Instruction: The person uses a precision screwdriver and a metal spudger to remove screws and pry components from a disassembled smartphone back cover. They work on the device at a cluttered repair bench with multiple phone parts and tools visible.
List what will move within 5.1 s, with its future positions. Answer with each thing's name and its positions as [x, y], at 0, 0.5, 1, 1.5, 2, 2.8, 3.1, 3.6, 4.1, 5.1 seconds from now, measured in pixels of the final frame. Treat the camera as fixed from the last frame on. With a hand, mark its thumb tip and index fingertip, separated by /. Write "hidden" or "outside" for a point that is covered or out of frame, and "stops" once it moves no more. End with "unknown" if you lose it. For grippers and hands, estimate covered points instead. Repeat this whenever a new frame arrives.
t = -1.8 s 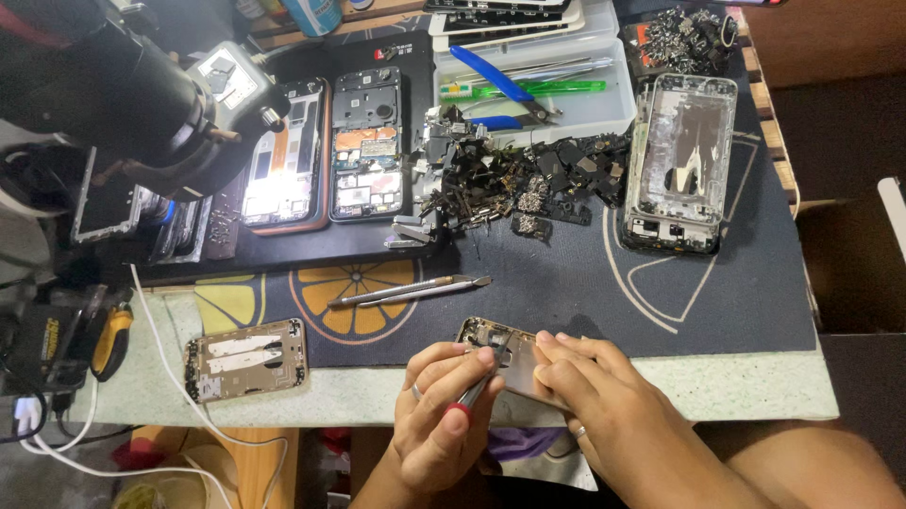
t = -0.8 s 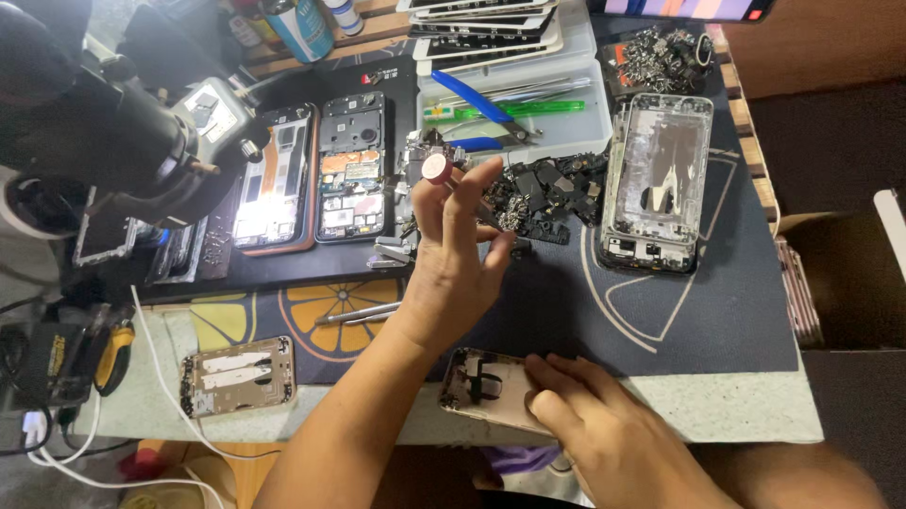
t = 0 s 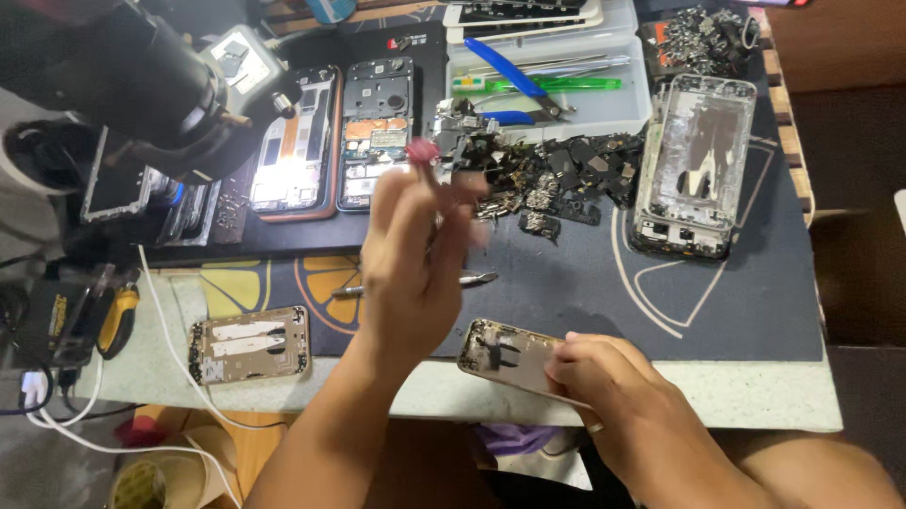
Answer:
gold phone back cover: [524, 362] [521, 379] [520, 379] [520, 378] [522, 377] [530, 382] [542, 385] [538, 370] [525, 367] [533, 367]
red-capped precision screwdriver: [432, 181] [442, 329] [447, 319] [422, 310] [413, 306] [480, 129] [501, 118] [462, 223] [406, 335] [444, 372]
small black flex cable: [494, 355] [488, 375] [486, 369] [478, 332] [473, 323] hidden hidden hidden hidden hidden
left hand: [452, 217]/[466, 194] [468, 375]/[465, 361] [468, 371]/[462, 360] [455, 342]/[452, 340] [451, 335]/[449, 331] [522, 184]/[517, 173] [528, 167]/[527, 160] [483, 243]/[488, 225] [430, 347]/[435, 325] [473, 382]/[452, 358]
right hand: [581, 413]/[561, 371] [558, 396]/[556, 376] [559, 400]/[557, 378] [554, 395]/[557, 377] [560, 397]/[558, 378] [542, 432]/[554, 382] [550, 437]/[554, 366] [543, 426]/[544, 316] [528, 417]/[527, 322] [534, 416]/[529, 322]

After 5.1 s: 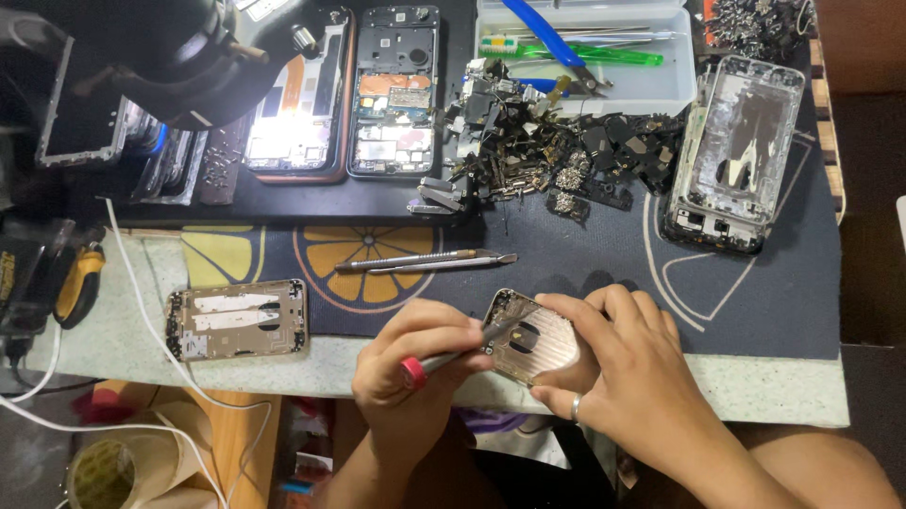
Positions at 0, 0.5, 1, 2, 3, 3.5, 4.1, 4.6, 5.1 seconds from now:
red-capped precision screwdriver: [460, 349] [466, 346] [467, 345] [470, 344] [447, 353] [435, 330] [439, 332] [461, 347] [509, 358]
left hand: [490, 361]/[470, 335] [481, 346]/[441, 350] [481, 343]/[445, 346] [487, 343]/[449, 348] [474, 344]/[430, 345] [450, 335]/[392, 330] [457, 331]/[398, 325] [480, 348]/[431, 340] [513, 368]/[495, 379]
right hand: [542, 396]/[544, 299] [544, 395]/[541, 294] [545, 396]/[541, 295] [544, 398]/[538, 296] [524, 339]/[526, 314] [549, 255]/[558, 246] [615, 367]/[642, 305] [611, 421]/[616, 365] [615, 419]/[616, 365]

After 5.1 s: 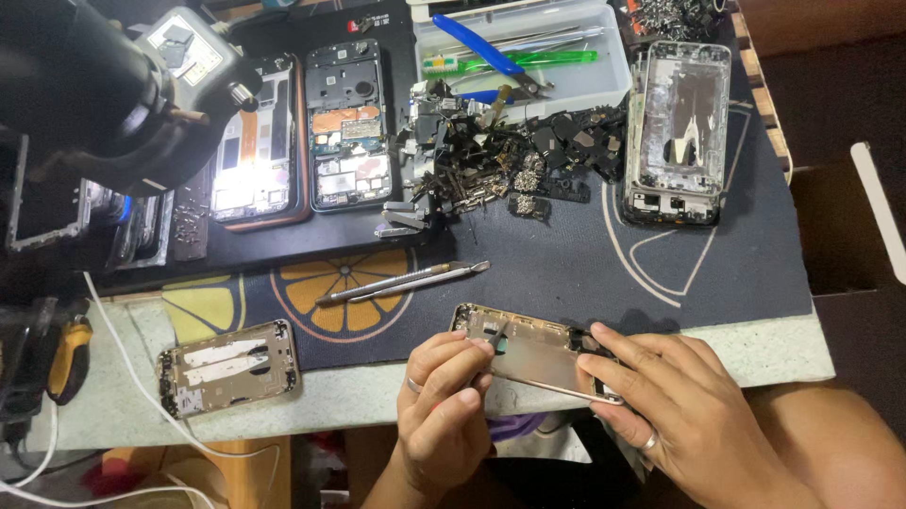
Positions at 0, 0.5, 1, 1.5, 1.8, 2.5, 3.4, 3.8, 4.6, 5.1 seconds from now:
red-capped precision screwdriver: [478, 365] [485, 370] [488, 373] [482, 368] [510, 382] [503, 380] [467, 372] [504, 382] stops
left hand: [486, 374]/[465, 388] [491, 372]/[472, 384] [501, 376]/[479, 403] [491, 375]/[468, 402] [517, 396]/[494, 424] [513, 378]/[489, 408] [470, 378]/[442, 402] [518, 404]/[501, 423] [506, 401]/[490, 426] [512, 388]/[496, 413]
right hand: [596, 407]/[588, 354] [597, 405]/[588, 357] [593, 408]/[584, 358] [591, 414]/[583, 359] [578, 416]/[574, 362] [578, 407]/[586, 317] [581, 410]/[569, 337] [576, 410]/[567, 342] stops

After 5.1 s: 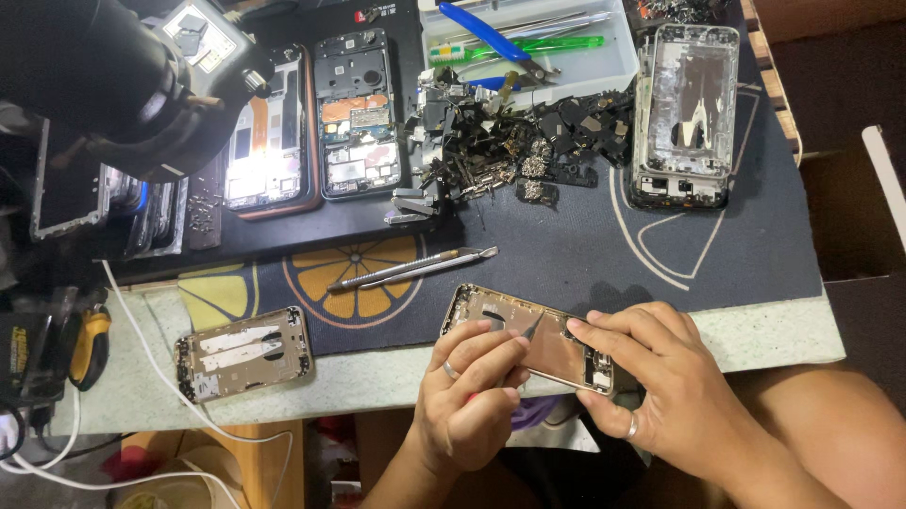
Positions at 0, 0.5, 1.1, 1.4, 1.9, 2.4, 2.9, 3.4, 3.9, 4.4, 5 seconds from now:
left hand: [521, 368]/[505, 391] [526, 381]/[507, 400] [531, 379]/[510, 401] [534, 373]/[510, 400] [513, 367]/[516, 367] [512, 373]/[519, 367] [515, 365]/[520, 362] [511, 361]/[528, 351] [509, 367]/[505, 356] [522, 379]/[488, 383] [526, 363]/[503, 375]

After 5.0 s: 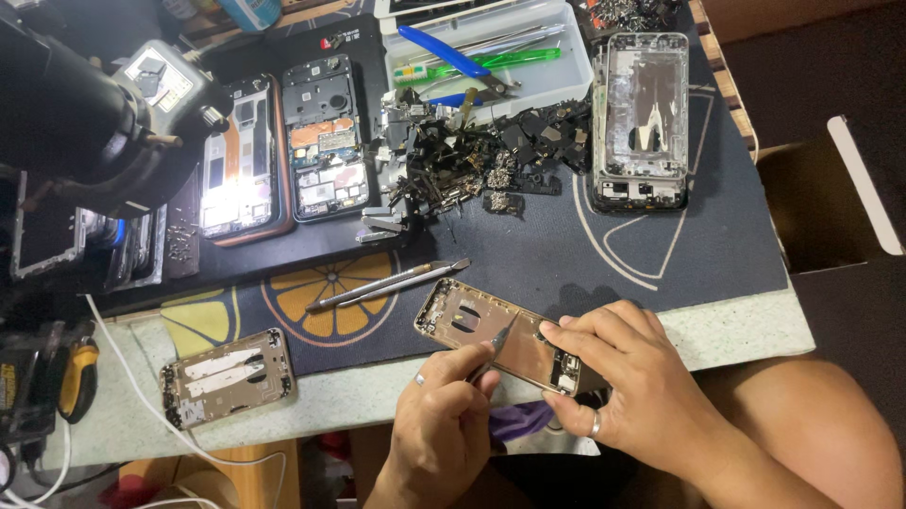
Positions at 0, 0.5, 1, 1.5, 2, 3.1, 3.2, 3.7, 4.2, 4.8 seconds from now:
left hand: [495, 373]/[470, 387] [500, 376]/[478, 390] [494, 382]/[491, 398] [502, 368]/[487, 401] [506, 360]/[485, 400] [504, 364]/[486, 377] [498, 368]/[488, 381] [506, 357]/[488, 371] [496, 370]/[489, 376] [490, 366]/[481, 374]

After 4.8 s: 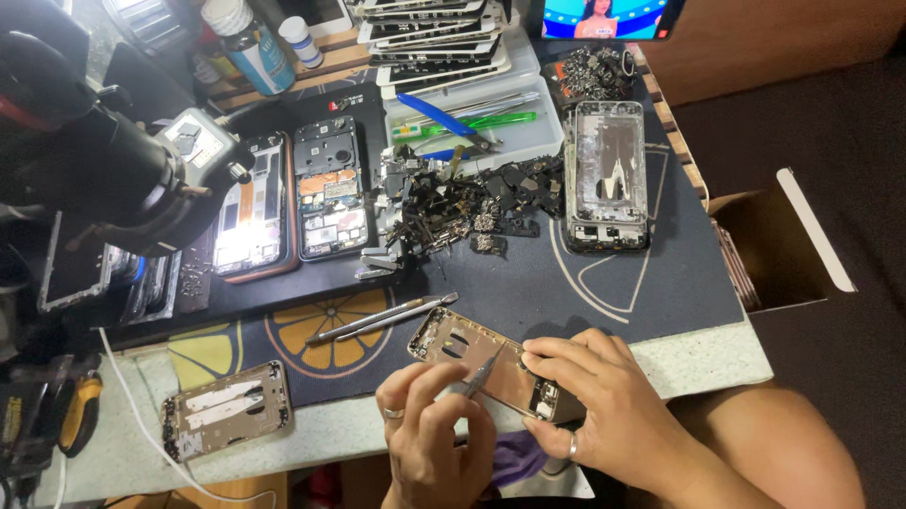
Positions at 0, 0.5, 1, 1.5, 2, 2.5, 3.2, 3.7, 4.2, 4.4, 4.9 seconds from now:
gold phone back cover: [486, 363] [485, 365] [484, 365] [486, 364] [485, 366] [484, 366] [486, 334] [484, 339] [481, 340] stops
red-capped precision screwdriver: [471, 387] [469, 390] [469, 389] [471, 387] [468, 383] [462, 384] [449, 371] [439, 374] [428, 365] stops
left hand: [478, 392]/[469, 399] [486, 395]/[466, 400] [484, 390]/[466, 400] [484, 394]/[465, 396] [472, 381]/[457, 391] [464, 381]/[446, 395] [443, 373]/[420, 383] [431, 373]/[402, 383] [418, 371]/[392, 384] [412, 374]/[388, 390] [424, 378]/[397, 387]
right hand: [532, 425]/[531, 359] [532, 426]/[531, 361] [533, 426]/[530, 360] [533, 427]/[532, 360] [532, 425]/[530, 361] [532, 427]/[530, 359] [545, 364]/[542, 317] [514, 345]/[510, 338] [493, 235]/[481, 220] [500, 237]/[487, 215] [535, 393]/[522, 305]

